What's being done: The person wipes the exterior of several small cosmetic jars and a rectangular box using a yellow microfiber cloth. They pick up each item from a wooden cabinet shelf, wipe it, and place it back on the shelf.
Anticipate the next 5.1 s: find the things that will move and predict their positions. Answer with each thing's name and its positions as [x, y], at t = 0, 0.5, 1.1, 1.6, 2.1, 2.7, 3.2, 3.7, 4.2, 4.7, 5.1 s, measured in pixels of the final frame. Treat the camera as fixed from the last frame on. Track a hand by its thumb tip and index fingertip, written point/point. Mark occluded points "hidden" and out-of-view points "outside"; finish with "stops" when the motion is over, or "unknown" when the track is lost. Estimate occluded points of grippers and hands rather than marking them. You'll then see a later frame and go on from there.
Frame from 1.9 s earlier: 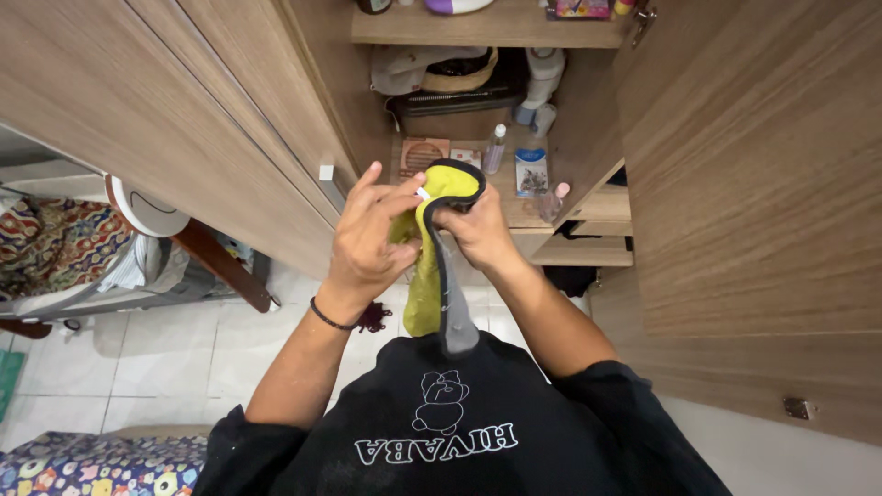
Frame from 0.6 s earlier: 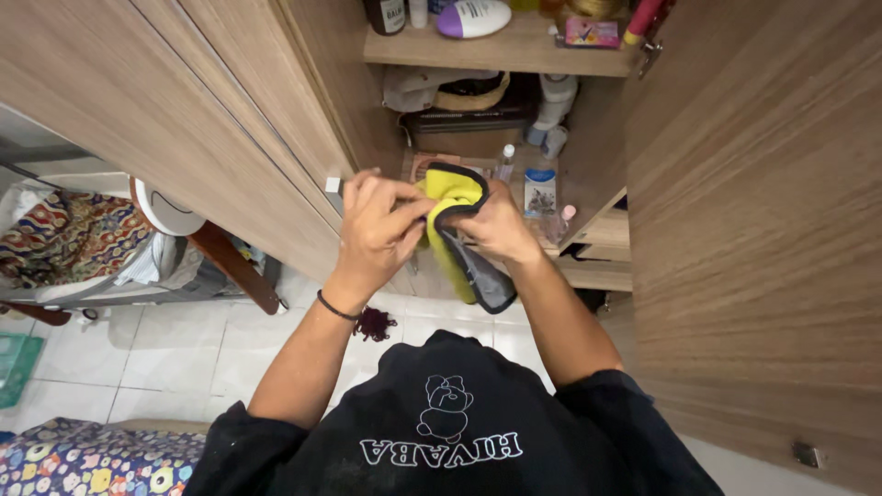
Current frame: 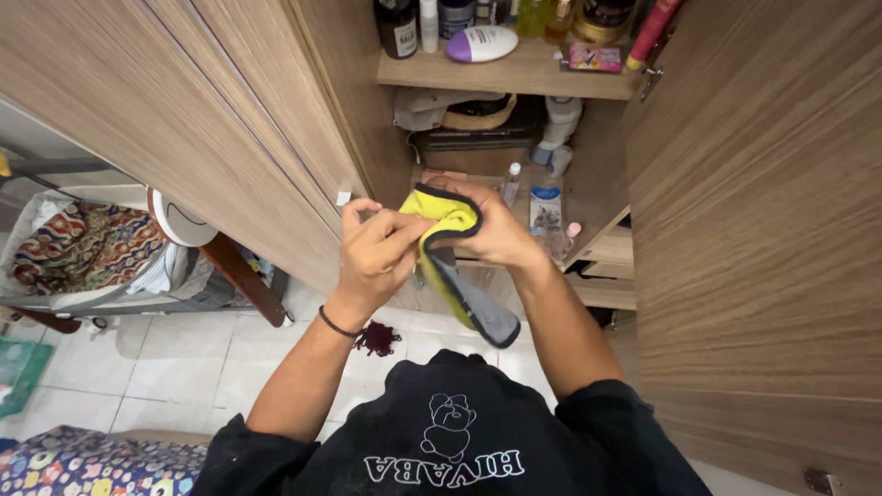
yellow and grey microfiber cloth: [452, 248] [457, 253] [450, 252] [439, 259] [443, 237] [456, 265] [519, 264] [532, 276] [541, 275] [537, 272] [548, 247]
small blue jar with white lid: [432, 236] [429, 245] [434, 224] [428, 245] [425, 227] [431, 238] [448, 83] hidden hidden hidden hidden
left hand: [417, 238]/[430, 226] [426, 251]/[429, 235] [424, 244]/[422, 211] [418, 251]/[425, 236] [410, 245]/[415, 223] [427, 259]/[427, 231] [452, 102]/[439, 49] unknown
right hand: [433, 247]/[427, 199] [448, 256]/[432, 218] [457, 239]/[450, 198] [446, 260]/[431, 211] [434, 251]/[445, 217] [456, 230]/[448, 214] [545, 222]/[532, 225] [559, 238]/[547, 236] [569, 239]/[556, 240] [561, 239]/[551, 235] [569, 249]/[581, 228]

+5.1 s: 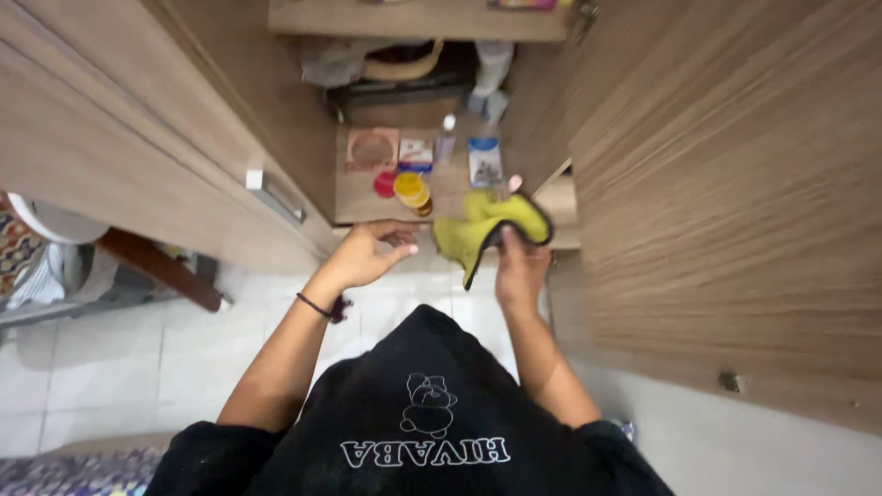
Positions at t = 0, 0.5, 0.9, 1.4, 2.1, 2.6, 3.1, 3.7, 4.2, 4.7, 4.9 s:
yellow and grey microfiber cloth: [485, 229] [519, 294] [537, 284] [513, 265] [390, 272] [365, 269] [370, 243] [367, 238] [364, 287] [361, 267] [341, 224]
round yellow jar with white rim: [409, 186] [409, 186] [422, 181] [395, 164] [140, 332] [101, 363] hidden hidden hidden outside outside
left hand: [413, 249]/[416, 228] [410, 218]/[405, 197] [424, 210]/[413, 181] [416, 197]/[402, 165] [365, 273]/[355, 221] [331, 252]/[327, 228] [319, 252]/[320, 242] [327, 255]/[323, 243] [336, 267]/[319, 218] [317, 276]/[281, 193] [310, 280]/[289, 194]
right hand: [506, 231]/[518, 206] [550, 294]/[558, 273] [561, 286]/[555, 282] [530, 265]/[538, 245] [372, 244]/[370, 220] [371, 232]/[362, 221] [375, 247]/[369, 232] [356, 245]/[359, 215] [372, 223]/[372, 198] [372, 245]/[367, 217] [347, 292]/[329, 245]

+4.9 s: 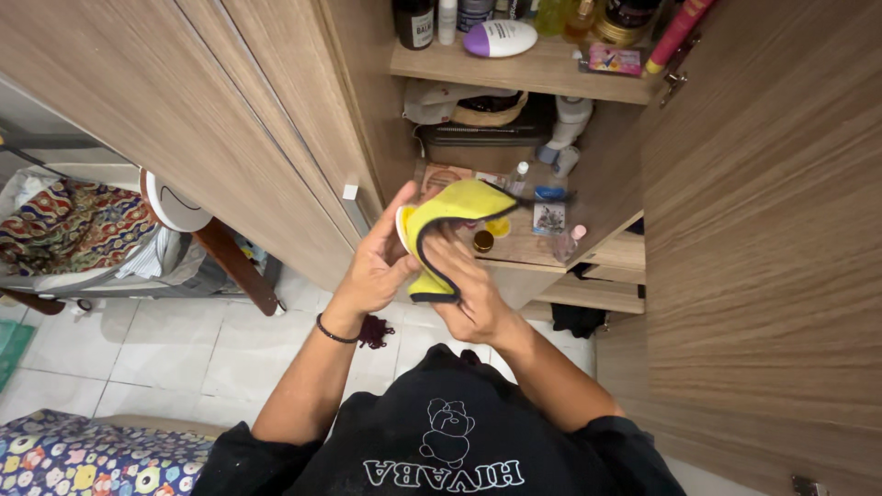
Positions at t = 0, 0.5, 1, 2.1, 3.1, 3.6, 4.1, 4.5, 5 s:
yellow and grey microfiber cloth: [449, 220] [429, 255] [425, 248] [451, 275] [524, 267] [548, 251] [551, 252] [581, 274] [587, 294]
round yellow jar with white rim: [407, 226] [404, 230] [401, 234] [453, 230] hidden hidden hidden hidden hidden
round yellow jar with white rim: [499, 226] [499, 226] [499, 226] [499, 226] [499, 226] [499, 226] [499, 226] [499, 226] [522, 215]
left hand: [423, 262]/[412, 188] [426, 261]/[422, 199] [422, 273]/[409, 193] [443, 234]/[442, 220] outside unknown
right hand: [443, 284]/[438, 237] [447, 271]/[419, 241] [434, 263]/[422, 245] [458, 241]/[462, 214] [545, 234]/[544, 231] [566, 234]/[567, 226] [579, 249]/[584, 242] [606, 300]/[615, 282] [616, 306]/[622, 294]

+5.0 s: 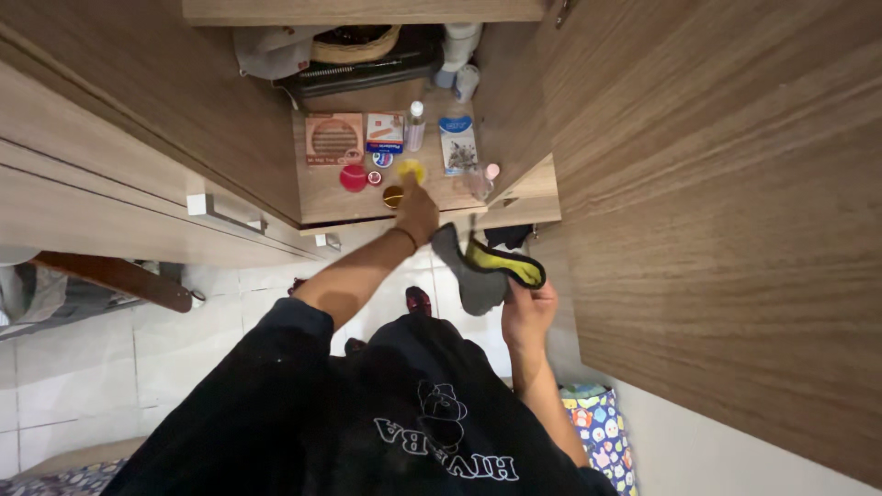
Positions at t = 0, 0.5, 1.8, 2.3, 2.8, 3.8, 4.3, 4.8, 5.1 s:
yellow and grey microfiber cloth: [482, 269] [492, 275] [284, 298] [294, 281] [268, 281] [283, 320] [274, 315] [283, 315] [272, 298]
round yellow jar with white rim: [412, 172] [432, 205] [267, 315] [266, 284] [169, 268] [241, 281] [225, 289] [229, 284] [238, 266]
left hand: [428, 206]/[422, 202] [430, 226]/[436, 217] [274, 330]/[276, 314] [250, 296]/[260, 280] [157, 285]/[166, 268] [224, 302]/[266, 289] [205, 298]/[245, 293] [206, 297]/[246, 281] [225, 293]/[265, 279]
right hand: [513, 276]/[517, 262] [516, 269]/[518, 258] [276, 291]/[263, 271] [284, 238]/[272, 217] [302, 254]/[293, 246] [260, 294]/[255, 264] [255, 295]/[235, 262] [255, 288]/[231, 253] [256, 262]/[242, 252]

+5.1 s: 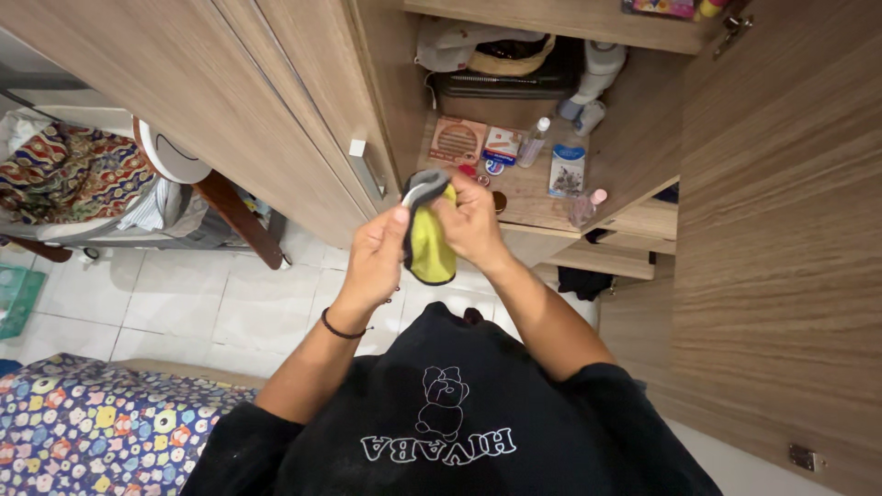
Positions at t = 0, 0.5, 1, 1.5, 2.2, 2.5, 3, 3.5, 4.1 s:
yellow and grey microfiber cloth: [429, 231] [468, 213] [437, 247] [428, 215] [421, 228] [442, 261] [447, 253] [454, 235] [451, 238]
round yellow jar with white rim: [411, 197] [406, 197] [417, 211] [408, 205] [395, 197] [413, 218] [430, 213] [426, 203] [432, 199]
left hand: [400, 212]/[426, 215] [375, 202]/[402, 192] [396, 207]/[390, 186] [412, 220]/[406, 181] [399, 218]/[392, 176] [406, 225]/[408, 209] [421, 226]/[415, 210] [425, 218]/[427, 202] [428, 220]/[428, 212]
right hand: [428, 197]/[419, 186] [494, 186]/[481, 175] [449, 207]/[437, 197] [434, 240]/[423, 203] [427, 232]/[419, 210] [446, 223]/[440, 211] [461, 215]/[464, 207] [461, 215]/[462, 201] [457, 193]/[454, 176]

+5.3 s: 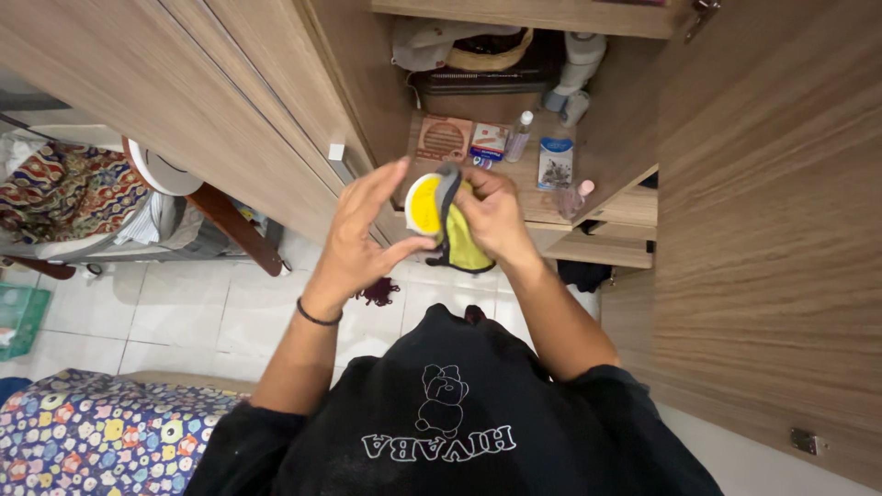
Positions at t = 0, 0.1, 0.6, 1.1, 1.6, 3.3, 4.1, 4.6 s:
yellow and grey microfiber cloth: [459, 225] [452, 231] [436, 244] [478, 212] [413, 232] [549, 259] [559, 262] [558, 258]
round yellow jar with white rim: [426, 204] [416, 218] [406, 216] [380, 193] [380, 186] hidden hidden hidden
left hand: [430, 247]/[402, 170] [429, 250]/[415, 178] [414, 247]/[405, 187] [402, 226]/[360, 154] [394, 208]/[383, 156] outside unknown
right hand: [449, 185]/[442, 173] [438, 197]/[431, 184] [434, 201]/[421, 191] [503, 172]/[480, 167] [428, 214]/[419, 190] [577, 239]/[587, 224] [594, 245]/[602, 232] [571, 252]/[588, 265]

